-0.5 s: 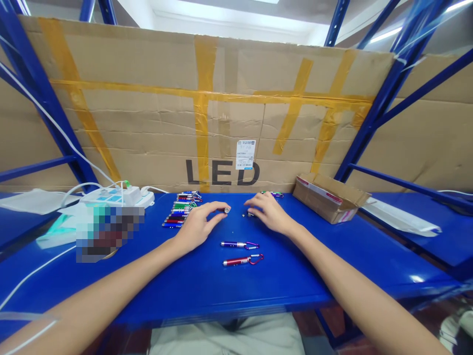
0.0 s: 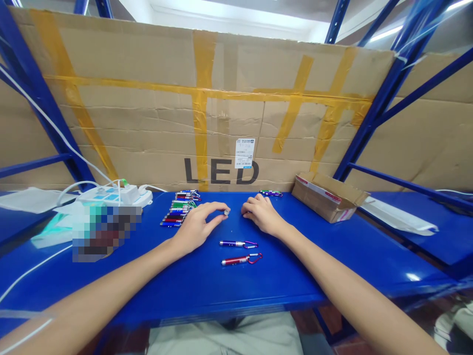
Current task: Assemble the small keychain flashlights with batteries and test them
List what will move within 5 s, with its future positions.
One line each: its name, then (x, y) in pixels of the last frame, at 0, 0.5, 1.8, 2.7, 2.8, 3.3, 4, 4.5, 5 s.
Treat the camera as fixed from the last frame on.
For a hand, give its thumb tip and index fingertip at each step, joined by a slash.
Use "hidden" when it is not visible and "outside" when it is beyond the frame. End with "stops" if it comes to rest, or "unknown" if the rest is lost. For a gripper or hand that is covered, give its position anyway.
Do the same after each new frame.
small flashlight end cap with ring: hidden hidden hidden hidden hidden (247, 216) (233, 213) (233, 214) (233, 217)
right hand: (245, 214)/(243, 215) (244, 209)/(245, 210) (233, 215)/(236, 215) (232, 223)/(238, 213) (251, 195)/(253, 197) (250, 216)/(248, 217) (236, 214)/(237, 214) (236, 213)/(237, 215) (234, 217)/(236, 221)

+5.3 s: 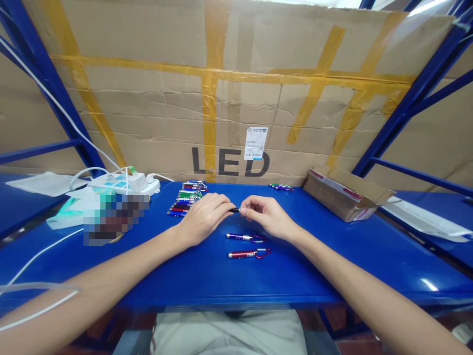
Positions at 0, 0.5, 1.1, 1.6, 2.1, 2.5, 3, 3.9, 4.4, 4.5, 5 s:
black keychain flashlight: (233, 210) (235, 212) (232, 211) (232, 209) (232, 209) (233, 213) (236, 212) (235, 211) (226, 202) stops
small flashlight end cap with ring: (239, 210) (242, 211) (240, 211) (239, 209) (240, 209) (239, 214) (241, 212) (240, 211) (234, 199) (234, 198) (236, 203)
left hand: (232, 213)/(236, 209) (233, 214)/(236, 210) (234, 214)/(234, 210) (233, 211)/(234, 207) (232, 212)/(234, 208) (232, 215)/(234, 212) (232, 214)/(239, 211) (234, 216)/(235, 211) (233, 205)/(232, 200) (232, 204)/(231, 200) (233, 207)/(234, 204)
right hand: (239, 211)/(242, 214) (240, 212)/(244, 210) (235, 211)/(243, 216) (237, 210)/(243, 212) (242, 209)/(242, 213) (236, 215)/(241, 217) (238, 212)/(243, 214) (237, 211)/(243, 215) (257, 206)/(256, 204) (258, 207)/(256, 205) (261, 207)/(263, 207)

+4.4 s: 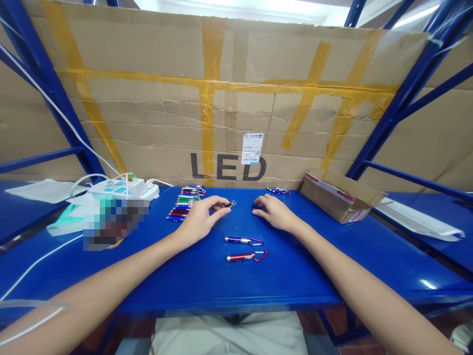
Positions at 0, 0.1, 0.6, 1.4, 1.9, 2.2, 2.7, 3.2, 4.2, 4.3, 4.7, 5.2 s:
black keychain flashlight: (224, 206) (224, 206) (226, 209) (226, 210) (224, 211) (225, 210) (226, 210) (228, 213) (229, 215) (231, 218) (237, 229) (239, 230)
black carabiner clip: hidden hidden (256, 210) (236, 210) (235, 209) (236, 208) (238, 207) (240, 208) (244, 214) (246, 217) (251, 228) (253, 231)
small flashlight end cap with ring: (232, 203) (232, 203) (234, 208) (233, 208) (232, 208) (233, 207) (234, 208) (236, 212) (236, 215) (238, 218) (244, 229) (246, 230)
left hand: (230, 209)/(230, 205) (230, 209)/(229, 204) (231, 211)/(232, 209) (235, 213)/(234, 212) (235, 211)/(235, 210) (235, 209)/(236, 209) (236, 210)/(236, 210) (235, 214)/(238, 217) (232, 214)/(235, 213) (232, 218)/(236, 216) (236, 230)/(239, 229) (233, 226)/(236, 227)
right hand: (254, 210)/(254, 207) (255, 210)/(254, 209) (258, 211)/(261, 211) (237, 217)/(237, 216) (237, 219)/(236, 222) (239, 216)/(237, 220) (241, 211)/(239, 216) (242, 211)/(235, 211) (248, 216)/(243, 212) (251, 219)/(246, 214) (259, 231)/(260, 231) (257, 227)/(258, 229)

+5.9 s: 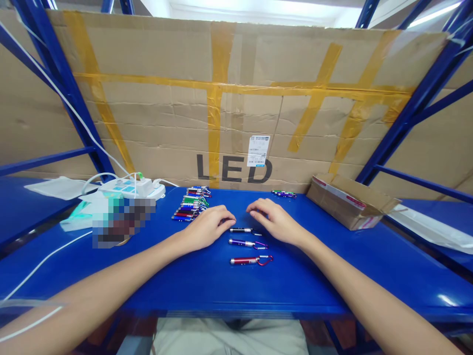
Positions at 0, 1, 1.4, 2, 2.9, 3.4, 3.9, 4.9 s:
red keychain flashlight: (245, 260) (245, 260) (245, 260) (242, 263) (255, 208) (254, 213) (257, 210) (258, 211)
left hand: (235, 221)/(236, 223) (239, 233)/(239, 228) (232, 217)/(233, 218) (232, 219)/(233, 219) (205, 177)/(226, 187) (206, 179)/(228, 187) (209, 180)/(230, 190) (211, 180)/(230, 191)
right hand: (252, 211)/(247, 214) (256, 231)/(259, 233) (251, 217)/(251, 220) (245, 271)/(246, 264) (254, 208)/(251, 213) (251, 215)/(248, 218) (254, 211)/(251, 215) (255, 211)/(252, 216)

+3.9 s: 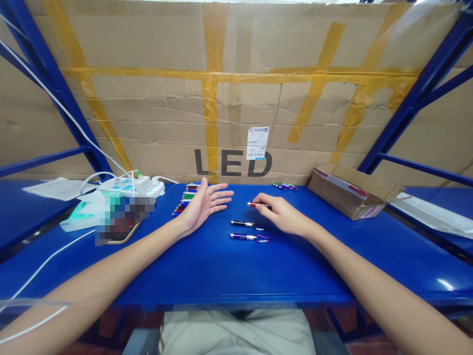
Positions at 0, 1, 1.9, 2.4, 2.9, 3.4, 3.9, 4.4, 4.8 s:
blue keychain flashlight: (245, 237) (245, 237) (245, 237) (245, 237) (245, 237) (245, 237) (245, 237) (239, 239) (253, 199)
red keychain flashlight: (257, 204) (258, 205) (242, 214) (237, 215) (199, 228) (185, 223) (188, 220) (184, 219) (180, 219)
left hand: (207, 175)/(229, 185) (209, 176)/(229, 186) (240, 212)/(237, 215) (240, 220)/(240, 217) (200, 227)/(199, 227) (176, 223)/(181, 221) (181, 218)/(184, 218) (226, 199)/(223, 200) (225, 188)/(228, 194)
right hand: (254, 205)/(251, 209) (255, 205)/(252, 210) (244, 216)/(241, 218) (241, 217)/(241, 221) (248, 210)/(249, 216) (249, 211)/(249, 216) (242, 232)/(247, 229) (240, 240)/(241, 239) (254, 202)/(254, 201)

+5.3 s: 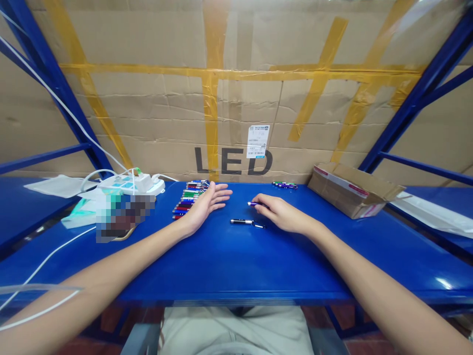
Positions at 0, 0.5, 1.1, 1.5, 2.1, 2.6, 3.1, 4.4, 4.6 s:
blue keychain flashlight: (254, 204) (253, 207) (254, 203) (255, 203) (254, 205) (244, 213) (238, 218) (186, 225) (188, 222)
left hand: (217, 179)/(230, 186) (215, 178)/(228, 185) (211, 177)/(232, 189) (210, 176)/(231, 188) (209, 175)/(230, 187) (240, 208)/(238, 209) (234, 219)/(234, 218) (181, 226)/(184, 223) (183, 223)/(187, 221)
right hand: (254, 206)/(250, 208) (253, 208)/(248, 211) (255, 206)/(250, 208) (255, 205)/(250, 207) (255, 206)/(250, 208) (246, 215)/(243, 218) (243, 220)/(246, 224) (248, 216)/(249, 218) (247, 224)/(248, 219)

